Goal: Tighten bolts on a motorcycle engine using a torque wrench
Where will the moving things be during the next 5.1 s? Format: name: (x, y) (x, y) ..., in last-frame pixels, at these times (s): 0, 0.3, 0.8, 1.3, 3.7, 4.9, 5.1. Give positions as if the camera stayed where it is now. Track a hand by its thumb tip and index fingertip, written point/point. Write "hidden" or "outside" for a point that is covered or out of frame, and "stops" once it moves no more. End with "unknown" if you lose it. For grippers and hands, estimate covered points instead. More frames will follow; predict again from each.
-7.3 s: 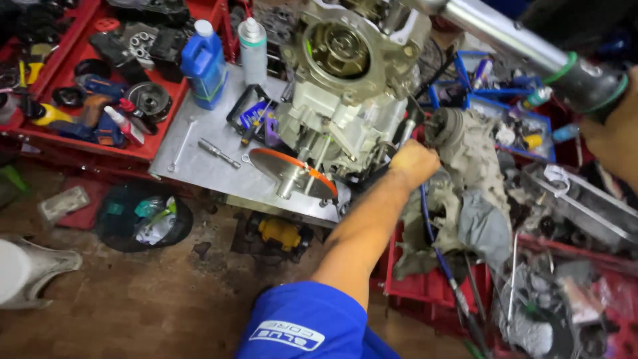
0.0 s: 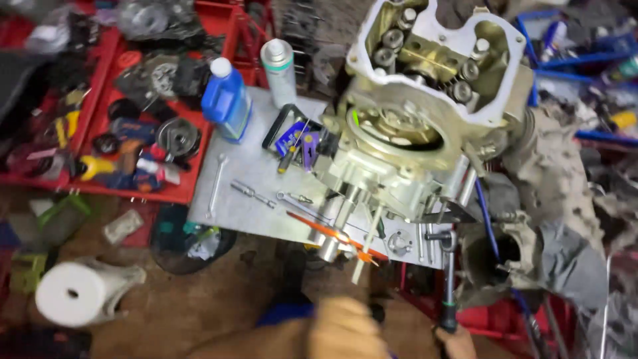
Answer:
torque wrench with black and green handle: (450, 289) (447, 289) (446, 294) (444, 287) (414, 306) (428, 336) outside
left hand: (437, 346)/(431, 345) (282, 176)/(279, 163) (309, 181)/(313, 157) (320, 178)/(318, 144) (293, 180)/(292, 160) outside outside
right hand: (436, 328)/(442, 332) (428, 315)/(435, 322) (425, 315)/(434, 321) (424, 313)/(431, 316) (395, 319)/(398, 319) outside outside

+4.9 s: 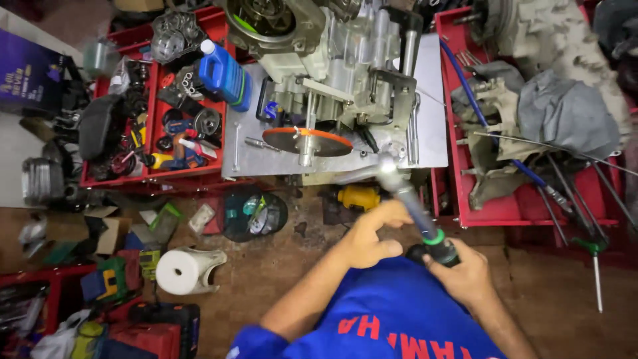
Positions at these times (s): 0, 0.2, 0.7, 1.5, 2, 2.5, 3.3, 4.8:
torque wrench with black and green handle: (419, 217) (371, 237) (279, 245) (228, 249) (237, 236) (251, 230) (251, 233) (271, 228)
left hand: (400, 240)/(407, 207) (323, 222)/(354, 203) (147, 217)/(175, 185) (96, 232)/(112, 199) (111, 231)/(119, 193) (116, 221)/(130, 187) (111, 233)/(130, 198) (147, 197)/(170, 184)
right hand: (426, 260)/(436, 244) (404, 281)/(413, 251) (407, 305)/(396, 271) (361, 302)/(357, 262) (372, 246)/(352, 248) (366, 260)/(368, 243) (378, 275)/(385, 237) (393, 276)/(388, 247)

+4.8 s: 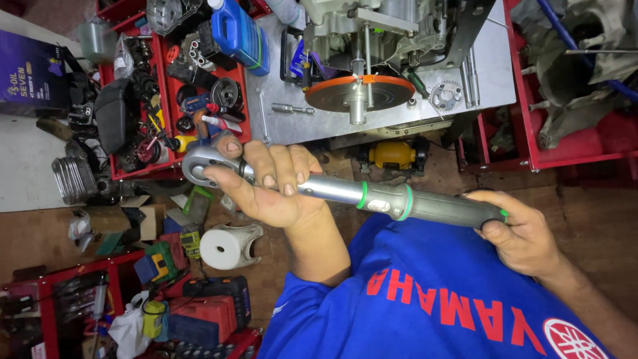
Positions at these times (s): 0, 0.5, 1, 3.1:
torque wrench with black and green handle: (347, 192) (351, 189) (371, 165) outside
left hand: (210, 174)/(236, 155) (211, 171)/(241, 155) (260, 183)/(281, 143) outside
right hand: (487, 228)/(470, 197) (491, 219)/(469, 195) (462, 190)/(465, 144) outside

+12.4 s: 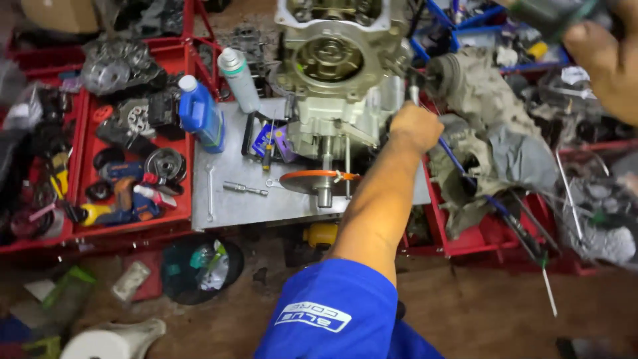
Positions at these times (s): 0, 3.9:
left hand: (431, 131)/(428, 136) (449, 124)/(444, 134)

